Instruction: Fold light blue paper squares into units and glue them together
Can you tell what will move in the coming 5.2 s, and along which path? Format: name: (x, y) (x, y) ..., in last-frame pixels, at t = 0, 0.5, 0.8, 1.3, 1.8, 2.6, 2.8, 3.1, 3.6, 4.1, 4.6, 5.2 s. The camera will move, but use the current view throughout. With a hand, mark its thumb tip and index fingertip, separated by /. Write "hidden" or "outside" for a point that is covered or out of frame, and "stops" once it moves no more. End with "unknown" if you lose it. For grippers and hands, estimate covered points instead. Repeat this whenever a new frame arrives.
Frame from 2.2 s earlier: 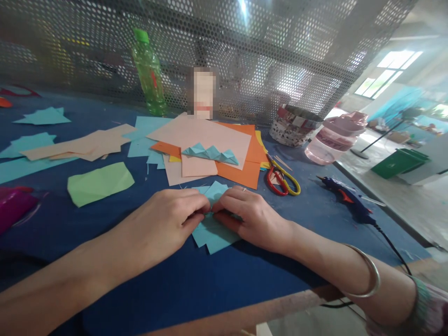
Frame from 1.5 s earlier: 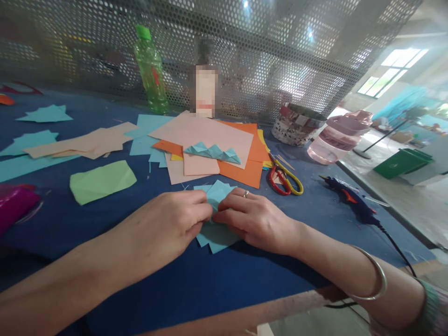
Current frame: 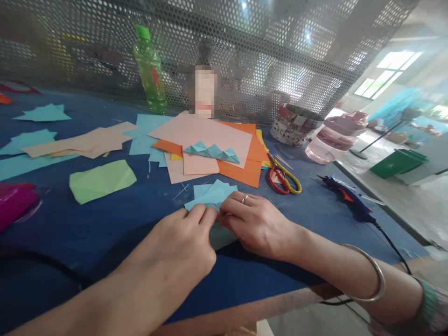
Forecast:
left hand: (188, 244)/(199, 249) (189, 234)/(200, 243) (200, 229)/(210, 238) (202, 250)/(204, 258) (202, 246)/(206, 254) (197, 244)/(208, 249) (197, 242)/(208, 251) (197, 242)/(207, 251) (198, 236)/(209, 248) (196, 232)/(206, 247) (205, 221)/(202, 232) (201, 222)/(200, 231)
right hand: (221, 218)/(229, 228) (229, 215)/(230, 228) (232, 216)/(227, 227) (231, 217)/(231, 230) (231, 217)/(231, 231) (226, 216)/(230, 229) (228, 215)/(229, 228) (231, 215)/(231, 229) (232, 215)/(227, 228) (230, 216)/(232, 229) (235, 211)/(225, 221) (231, 211)/(225, 222)

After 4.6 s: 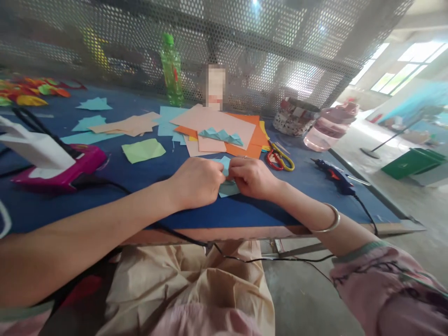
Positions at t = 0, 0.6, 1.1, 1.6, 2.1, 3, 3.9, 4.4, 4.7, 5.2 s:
small folded light blue paper unit: (226, 174) (225, 172) (223, 173) (222, 175) (221, 177) (218, 177) (219, 173) stops
chain of glued light blue paper units: (221, 136) (221, 136) (221, 136) (221, 136) (221, 136) (221, 136) (224, 134) (224, 139) (222, 137) (205, 143)
left hand: (214, 180)/(211, 189) (211, 181)/(210, 189) (209, 181)/(208, 191) (205, 180)/(206, 191) (207, 176)/(209, 188) (209, 156)/(217, 160) (221, 132)/(221, 126) (231, 138)/(229, 133) (227, 142)/(223, 137) (202, 144)/(206, 143)
right hand: (236, 177)/(228, 185) (233, 177)/(229, 185) (234, 178)/(228, 185) (235, 180)/(229, 187) (218, 178)/(221, 174) (223, 177)/(224, 177) (225, 174)/(220, 169) (224, 170)/(221, 165) (224, 171)/(220, 166) (258, 148)/(258, 152)

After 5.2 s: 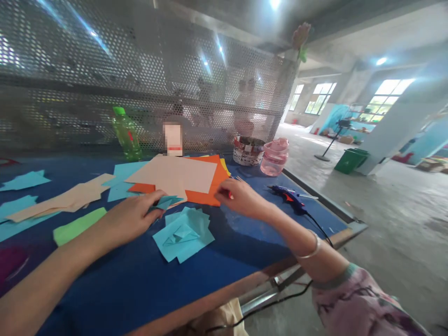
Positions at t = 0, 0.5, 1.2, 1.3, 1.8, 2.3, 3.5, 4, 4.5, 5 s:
chain of glued light blue paper units: (165, 202) (165, 211) (160, 209) (161, 209) (158, 203) (163, 207) stops
dark blue hot glue gun: (288, 197) (290, 194) (272, 174) (259, 171) (207, 182) (205, 198) (203, 201) (205, 200) (208, 197) (265, 184)
left hand: (159, 207)/(166, 201) (170, 216)/(169, 202) (171, 213)/(168, 208) (170, 211)/(166, 207) (154, 201)/(153, 213) (157, 208)/(158, 216) (159, 210)/(157, 220) (157, 209)/(156, 217) (156, 208)/(157, 214) (157, 208)/(160, 212)
right hand: (218, 196)/(218, 199) (291, 200)/(295, 198) (272, 186)/(275, 186) (254, 181)/(261, 185) (200, 195)/(211, 195) (208, 204)/(212, 204) (214, 208)/(210, 204) (216, 206)/(209, 201) (218, 206)/(218, 204) (261, 197)/(271, 200)

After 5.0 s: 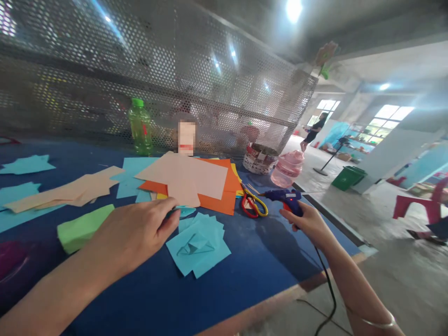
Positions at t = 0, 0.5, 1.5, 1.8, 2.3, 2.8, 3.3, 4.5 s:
small folded light blue paper unit: (194, 245) (194, 245) (197, 244) (203, 220) (199, 225) (197, 226) (196, 225) (200, 234)
chain of glued light blue paper units: (182, 211) (184, 211) (182, 217) (182, 225) (180, 224) (179, 227) (176, 229) (181, 234)
dark blue hot glue gun: (284, 197) (298, 207) (299, 216) stops
left hand: (177, 211)/(175, 215) (175, 212)/(174, 217) (177, 216)/(173, 226) (184, 220)/(165, 237) (190, 224)/(174, 240) (192, 228)/(185, 238) (196, 232)/(184, 237) (189, 236)/(179, 247)
right hand: (278, 210)/(286, 214) (297, 210)/(303, 221) (203, 243)/(207, 239) (206, 215)/(213, 214) (202, 220)/(210, 218) (202, 225)/(206, 223) (202, 225)/(207, 223) (195, 243)/(195, 229)

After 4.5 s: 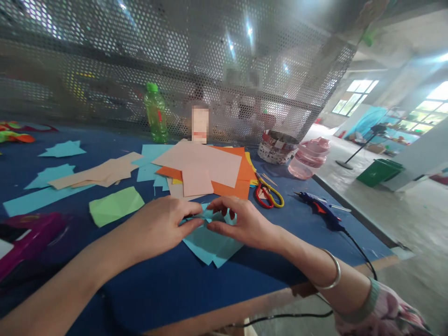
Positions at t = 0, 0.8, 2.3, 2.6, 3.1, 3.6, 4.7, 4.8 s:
small folded light blue paper unit: (213, 218) (219, 222) (220, 193) (221, 176) (219, 187) (218, 187) (205, 187) (205, 187)
chain of glued light blue paper units: (195, 217) (200, 222) (206, 191) (202, 175) (196, 183) (197, 182) (186, 185) (186, 185)
light blue paper square: hidden hidden (214, 232) (214, 232) (214, 232) (210, 230) (203, 213) (203, 209)
left hand: (202, 219)/(193, 229) (203, 223)/(199, 230) (200, 196)/(208, 186) (200, 209)/(201, 212) (206, 232)/(202, 220) (202, 212)/(200, 220) (199, 199)/(196, 204) (198, 196)/(193, 201)
right hand: (207, 227)/(207, 213) (211, 228)/(212, 228) (221, 196)/(219, 194) (223, 180)/(221, 175) (221, 190)/(216, 183) (227, 190)/(226, 185) (228, 204)/(216, 194) (231, 211)/(214, 198)

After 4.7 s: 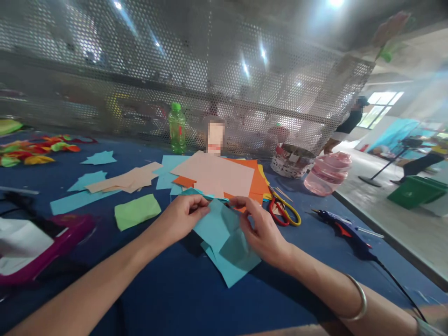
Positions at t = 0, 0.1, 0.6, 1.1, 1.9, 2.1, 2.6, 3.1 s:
light blue paper square: (216, 224) (216, 220) (216, 218) (223, 206) (224, 214) (224, 214) (224, 217) (223, 218)
right hand: (241, 217)/(229, 206) (244, 224)/(228, 209) (241, 223)/(227, 210) (229, 217)/(235, 220) (227, 216)/(244, 220) (228, 217)/(238, 219) (226, 216)/(245, 219) (228, 217)/(245, 220)

